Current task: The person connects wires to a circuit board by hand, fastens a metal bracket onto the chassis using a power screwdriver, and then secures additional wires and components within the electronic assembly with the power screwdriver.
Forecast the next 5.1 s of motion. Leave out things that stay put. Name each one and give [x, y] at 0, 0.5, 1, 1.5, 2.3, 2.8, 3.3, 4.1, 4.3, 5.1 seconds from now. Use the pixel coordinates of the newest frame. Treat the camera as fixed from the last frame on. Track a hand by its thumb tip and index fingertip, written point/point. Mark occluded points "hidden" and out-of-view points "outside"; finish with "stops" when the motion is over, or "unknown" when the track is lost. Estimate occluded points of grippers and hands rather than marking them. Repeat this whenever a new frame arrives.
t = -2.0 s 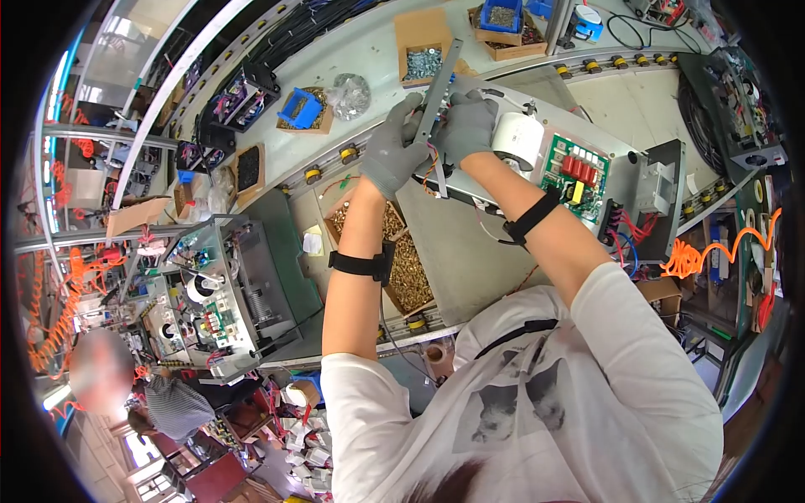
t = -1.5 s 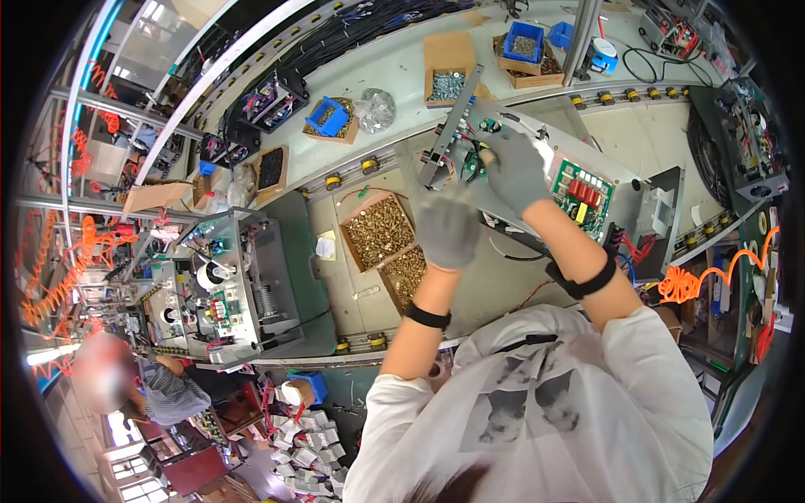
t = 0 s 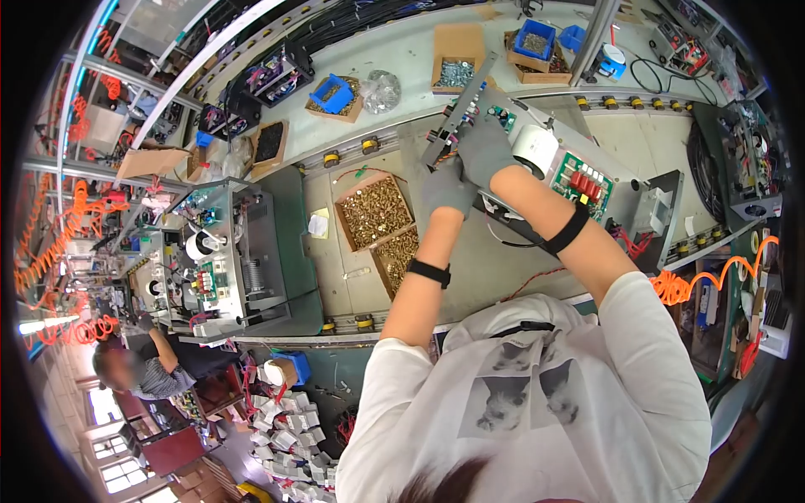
thin multicolored wire harness: hidden [454, 159] [451, 152] [452, 170] [464, 152] [457, 150] stops
left hand: [469, 170]/[462, 165] [454, 182]/[435, 169] [455, 179]/[449, 171] [456, 193]/[460, 190] [476, 165]/[468, 156] [462, 165]/[454, 172] [446, 141]/[432, 110] [442, 140]/[445, 119] stops
right hand: [474, 155]/[472, 144] [462, 173]/[464, 163] [450, 161]/[447, 161] [482, 187]/[473, 190] [495, 170]/[489, 160] [474, 174]/[475, 165] [475, 129]/[477, 127] [465, 133]/[474, 128] [461, 135]/[474, 129] [470, 133]/[476, 132]

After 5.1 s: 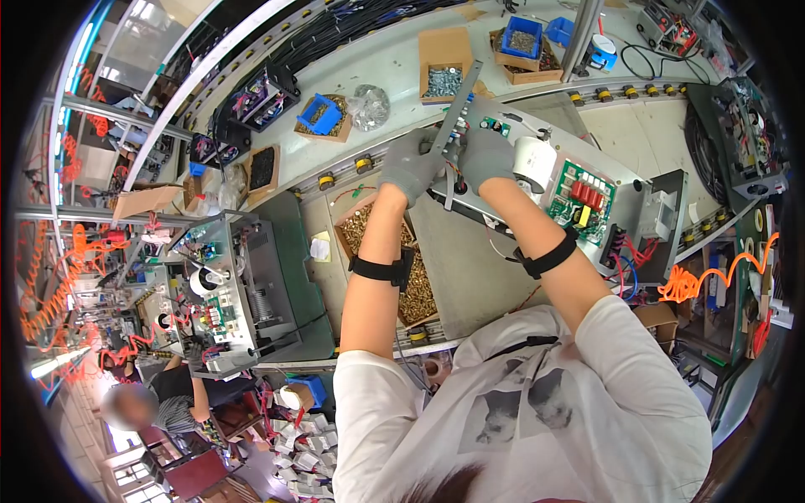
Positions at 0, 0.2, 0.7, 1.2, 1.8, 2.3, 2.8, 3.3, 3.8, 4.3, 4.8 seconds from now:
thin multicolored wire harness: [452, 163] [452, 163] [452, 162] [450, 162] [444, 161] [447, 163] [449, 162] [448, 161] [446, 161] [449, 163] [461, 150]
left hand: [437, 160]/[435, 137] [439, 159]/[436, 136] [436, 160]/[434, 135] [438, 158]/[436, 137] [434, 161]/[437, 139] [435, 160]/[436, 138] [435, 160]/[437, 138] [433, 159]/[436, 138] [435, 162]/[436, 137] [441, 163]/[439, 141] [457, 204]/[427, 196]
right hand: [463, 150]/[469, 148] [464, 154]/[470, 152] [462, 146]/[466, 147] [463, 147]/[466, 147] [462, 151]/[463, 147] [463, 146]/[465, 148] [463, 145]/[469, 149] [467, 147]/[468, 144] [456, 147]/[464, 147] [459, 153]/[465, 150] [492, 203]/[487, 189]

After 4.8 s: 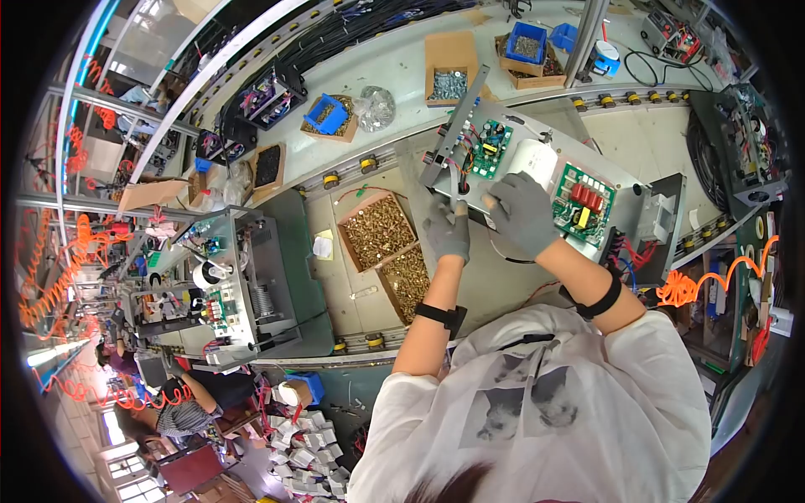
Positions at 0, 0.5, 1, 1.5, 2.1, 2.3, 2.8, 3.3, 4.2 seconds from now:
gray ribbon cable: [454, 185] [464, 185] [470, 191] [462, 183] [452, 196] [450, 191] [449, 189] [449, 188] [463, 189]
black cable with white end: [516, 260] [516, 260] [516, 260] [509, 259] [562, 254] [561, 251] [475, 228] [482, 226] [532, 248]
left hand: [459, 204]/[430, 196] [496, 230]/[484, 222] [498, 228]/[490, 227] [477, 195]/[487, 199] [461, 222]/[464, 227] [452, 218]/[463, 217] [459, 212]/[463, 207] [458, 201]/[470, 206] [472, 205]/[471, 188]
right hand: [493, 203]/[489, 190] [489, 211]/[489, 226] [495, 214]/[489, 224] [502, 243]/[499, 232] [513, 297]/[507, 292] [500, 264]/[488, 254] [483, 210]/[472, 199] [483, 210]/[474, 201] [483, 206]/[484, 200]

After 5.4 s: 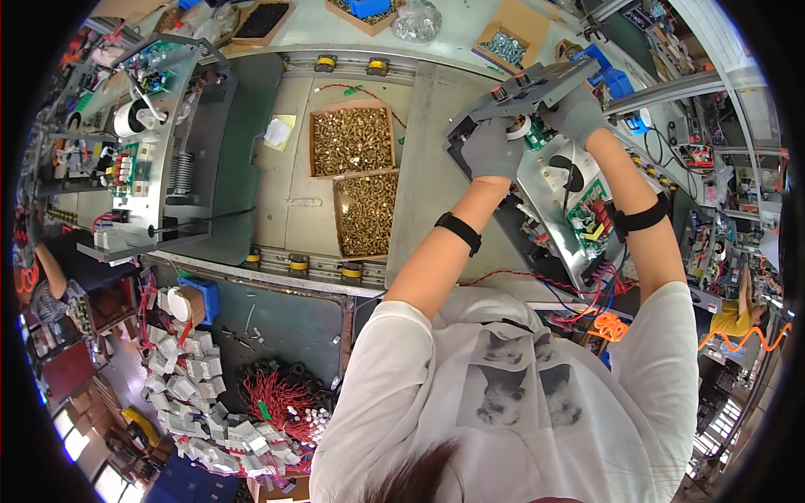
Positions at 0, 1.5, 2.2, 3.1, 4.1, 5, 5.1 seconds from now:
red wires with ring terminals: [601, 292] [601, 292] [601, 292] [601, 292] [572, 302] stops
black cable with white end: [567, 195] [540, 203] [543, 208] stops
left hand: [513, 133]/[510, 127] [529, 167]/[522, 152] [518, 154]/[515, 140] [553, 229]/[541, 228] [538, 329]/[542, 310] [507, 288]/[502, 261] [518, 292]/[516, 269]
right hand: [549, 107]/[548, 98] [546, 135]/[536, 126] [546, 122]/[533, 113] [666, 264]/[672, 245] [550, 316]/[535, 313] [569, 326]/[569, 324] [584, 336]/[584, 330]

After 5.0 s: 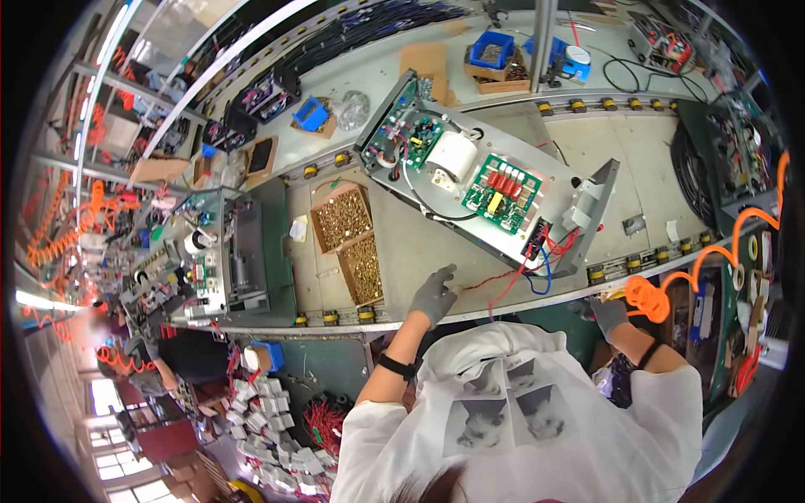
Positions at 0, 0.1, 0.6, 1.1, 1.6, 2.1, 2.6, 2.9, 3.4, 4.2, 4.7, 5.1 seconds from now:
red and silver power screwdriver: hidden hidden [479, 325] [455, 322] [453, 338] [444, 336] [472, 358] [467, 365] [469, 377] [509, 387] [501, 392] [455, 392]
red wires with ring terminals: [513, 283] [513, 283] [513, 283] [513, 283] [513, 283] [513, 283] [513, 283] [513, 283] [513, 283] [520, 283] [492, 295] [459, 297]
small brass screw: hidden hidden hidden hidden hidden hidden hidden hidden [437, 316] [511, 321] [497, 328] [425, 320]
left hand: [459, 290]/[452, 268] [460, 290]/[455, 271] [456, 333]/[458, 314] [370, 259]/[372, 246] [354, 238]/[341, 231] [329, 225]/[335, 227] [332, 226]/[333, 217] [378, 272]/[397, 268] [428, 309]/[445, 305] [498, 309]/[505, 308] [454, 325]/[462, 333] [408, 314]/[414, 307]
right hand: [595, 312]/[596, 311] [607, 317]/[605, 311] [498, 339]/[489, 300] [458, 361]/[467, 337] [441, 364]/[466, 345] [441, 369]/[462, 344] [466, 389]/[488, 365] [455, 401]/[481, 374] [451, 412]/[478, 390] [480, 416]/[499, 405] [476, 422]/[495, 411] [437, 426]/[458, 405]

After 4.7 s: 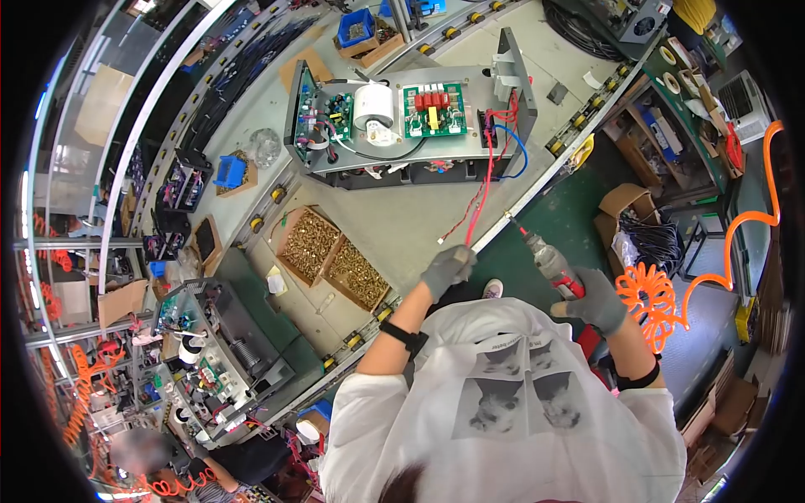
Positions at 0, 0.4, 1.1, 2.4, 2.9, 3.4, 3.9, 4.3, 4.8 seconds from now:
red and silver power screwdriver: [556, 269] [517, 297] [475, 288] [399, 189] [387, 209] [376, 214] [377, 208] [368, 215] [367, 216]
red wires with ring terminals: [483, 201] [457, 201] [453, 201] [442, 147] [433, 143] stops
small brass screw: [508, 215] [441, 250] [409, 234] [377, 129] hidden hidden hidden hidden hidden
left hand: [469, 252]/[481, 257] [422, 254]/[422, 248] [398, 243]/[401, 228] [369, 133]/[378, 134] [383, 129]/[372, 94] [384, 128]/[379, 102] [387, 130]/[375, 102] [383, 128]/[373, 105] [386, 129]/[371, 97]
right hand: [557, 313]/[565, 291] [526, 341]/[529, 309] [481, 328]/[486, 308] [381, 210]/[400, 209] [370, 198]/[378, 205] [357, 194]/[367, 199] [358, 184]/[362, 195] [352, 196]/[357, 200] [353, 198]/[358, 204]

